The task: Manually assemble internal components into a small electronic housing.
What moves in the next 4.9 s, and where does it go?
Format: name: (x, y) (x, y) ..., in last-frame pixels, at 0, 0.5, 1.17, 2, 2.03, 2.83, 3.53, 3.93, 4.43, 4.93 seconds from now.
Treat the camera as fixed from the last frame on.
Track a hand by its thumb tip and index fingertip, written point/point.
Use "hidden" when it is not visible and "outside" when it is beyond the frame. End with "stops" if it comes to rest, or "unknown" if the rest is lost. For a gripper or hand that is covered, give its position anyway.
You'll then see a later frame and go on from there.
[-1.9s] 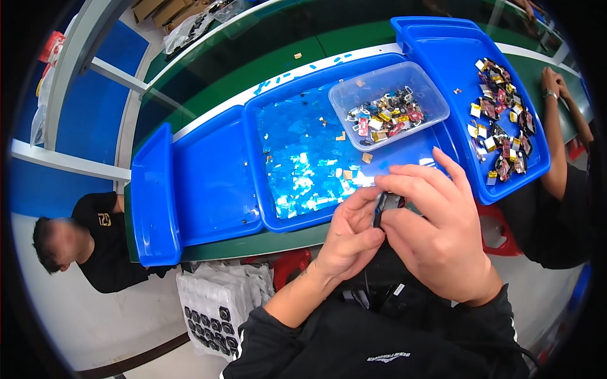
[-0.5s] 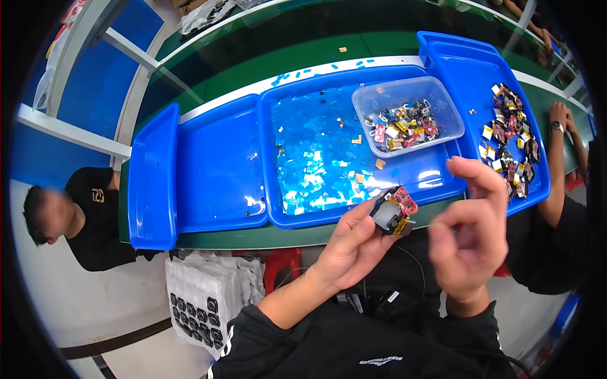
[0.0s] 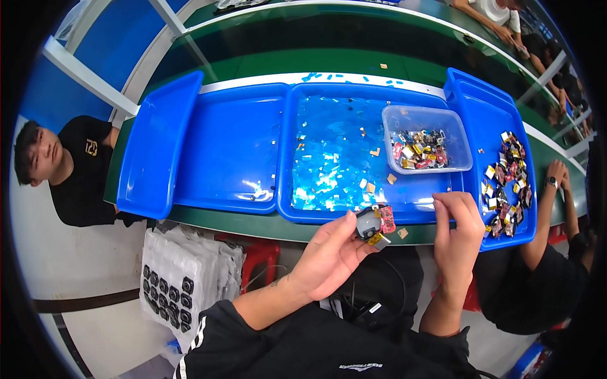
black smartwatch housing with wired red circuit board and battery: (373, 224) (383, 242) (390, 243) (387, 255) (380, 261) (389, 287) (386, 263) (375, 246) (381, 245) (382, 254)
left hand: (343, 210)/(375, 206) (378, 263)/(391, 230) (376, 258)/(378, 232) (370, 260)/(377, 249) (365, 258)/(374, 249) (375, 294)/(388, 275) (378, 277)/(393, 237) (372, 263)/(367, 216) (371, 258)/(374, 215) (375, 269)/(390, 229)
right hand: (442, 205)/(442, 199) (391, 258)/(401, 214) (396, 254)/(404, 228) (393, 256)/(392, 242) (387, 264)/(383, 246) (391, 288)/(386, 274) (405, 246)/(388, 264) (377, 296)/(402, 254) (403, 264)/(401, 260) (397, 259)/(400, 259)

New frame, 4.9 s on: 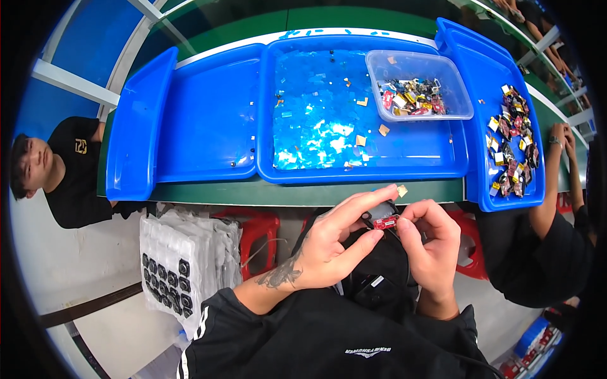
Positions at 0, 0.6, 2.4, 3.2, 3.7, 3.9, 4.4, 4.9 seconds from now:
black smartwatch housing with wired red circuit board and battery: (381, 215) (378, 208) (384, 222) (385, 218) (385, 217) (386, 216) (389, 214) (393, 220)
left hand: (374, 233)/(389, 186) (378, 223)/(387, 188) (379, 240)/(389, 196) (382, 236)/(389, 191) (382, 230)/(391, 192) (385, 229)/(390, 187) (387, 228)/(398, 206) (395, 228)/(403, 218)
right hand: (399, 221)/(402, 221) (409, 220)/(412, 207) (405, 228)/(424, 210) (398, 228)/(420, 214) (393, 229)/(411, 207) (408, 223)/(419, 209) (412, 212)/(417, 209) (420, 224)/(417, 216)

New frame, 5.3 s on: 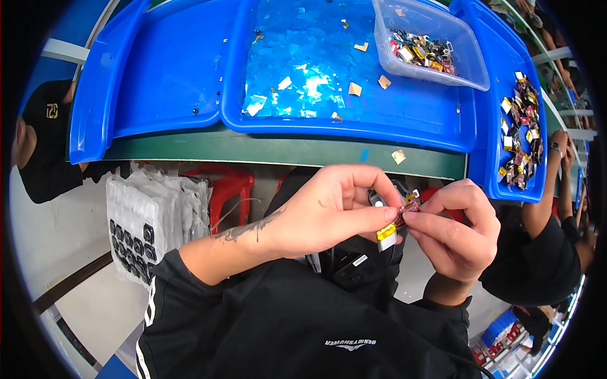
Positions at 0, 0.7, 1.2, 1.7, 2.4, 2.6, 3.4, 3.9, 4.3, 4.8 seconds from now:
black smartwatch housing with wired red circuit board and battery: (391, 200) (397, 229) (387, 200) (393, 201) (407, 212) (409, 215) (409, 212) (401, 221) (398, 202) (405, 230)
left hand: (392, 214)/(398, 211) (388, 248)/(404, 227) (382, 225)/(388, 201) (393, 237)/(396, 201) (372, 238)/(407, 169) (371, 236)/(401, 168) (399, 249)/(405, 183) (387, 264)/(399, 187) (391, 245)/(394, 185) (395, 268)/(416, 203)
right hand: (412, 226)/(413, 212) (397, 230)/(420, 219) (402, 215)/(417, 204) (408, 209)/(420, 204) (412, 208)/(424, 200) (410, 209)/(422, 199) (408, 208)/(416, 197) (399, 220)/(414, 210) (398, 206)/(411, 189) (409, 230)/(417, 188)

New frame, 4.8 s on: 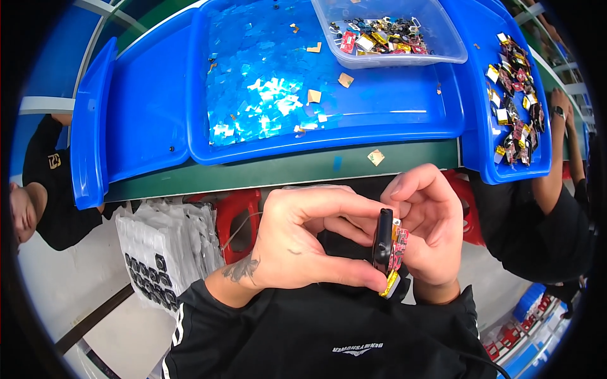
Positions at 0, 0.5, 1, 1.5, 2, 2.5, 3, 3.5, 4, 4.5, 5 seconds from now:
black smartwatch housing with wired red circuit board and battery: (385, 240) (381, 230) (373, 235) (374, 219) (389, 225) (391, 237) (404, 254) (398, 264) (401, 258) (408, 272) (411, 273)
left hand: (377, 282)/(393, 210) (375, 282)/(378, 200) (371, 264)/(375, 191) (364, 257)/(375, 190) (376, 267)/(388, 213) (372, 277)/(392, 214) (377, 294)/(399, 234) (367, 301)/(396, 246) (378, 291)/(395, 252) (395, 292)/(401, 274) (383, 305)/(402, 272)
right hand: (391, 239)/(396, 190) (420, 221)/(426, 180) (393, 222)/(401, 210) (414, 214)/(402, 203) (405, 251)/(410, 254) (403, 257)/(406, 250) (399, 261)/(397, 264) (397, 277)/(399, 280) (401, 267)/(394, 269) (408, 277)/(403, 286) (408, 276)/(398, 288)

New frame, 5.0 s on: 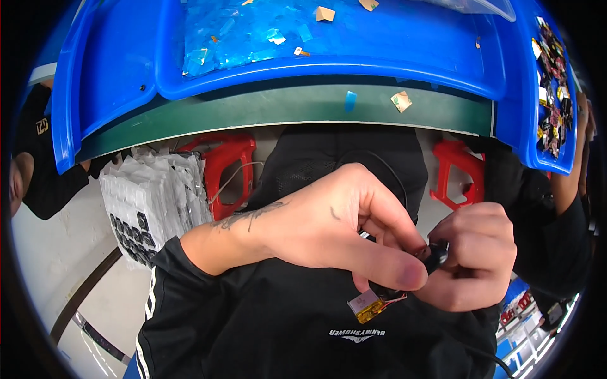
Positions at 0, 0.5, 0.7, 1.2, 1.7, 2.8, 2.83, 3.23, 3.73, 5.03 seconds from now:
black smartwatch housing with wired red circuit board and battery: (430, 258) (421, 234) (417, 250) (419, 249) (420, 227) (407, 191) (407, 192) (403, 192) (416, 191) (427, 193)
left hand: (394, 298)/(417, 254) (402, 273)/(407, 241) (395, 298)/(406, 244) (399, 294)/(410, 246) (399, 264)/(409, 234) (381, 204)/(404, 161) (382, 205)/(405, 162) (381, 219)/(400, 168) (390, 220)/(413, 168) (403, 219)/(430, 169)
right hand: (423, 259)/(414, 276) (424, 253)/(422, 260) (422, 253)/(429, 267) (431, 251)/(429, 274) (424, 245)/(428, 248) (407, 211)/(454, 184) (407, 210)/(455, 182) (403, 214)/(454, 178) (409, 212)/(461, 179) (439, 213)/(436, 202)

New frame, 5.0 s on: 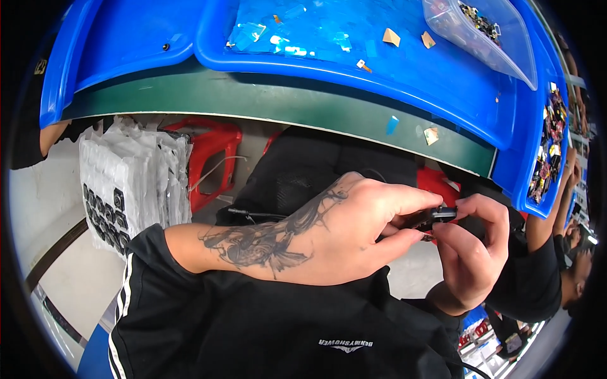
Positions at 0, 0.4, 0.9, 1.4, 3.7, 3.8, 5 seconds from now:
black smartwatch housing with wired red circuit board and battery: (432, 218) (421, 234) (415, 224) (419, 218) (424, 180) (424, 180) (435, 213)
left hand: (411, 238)/(439, 198) (402, 248)/(431, 207) (397, 237)/(418, 209) (397, 228)/(416, 189) (400, 209)/(409, 146) (401, 209)/(409, 145) (406, 230)/(423, 181)
right hand: (435, 236)/(440, 226) (426, 251)/(429, 236) (423, 245)/(434, 232) (409, 229)/(446, 198) (432, 204)/(446, 192) (431, 205)/(446, 193) (433, 238)/(448, 226)

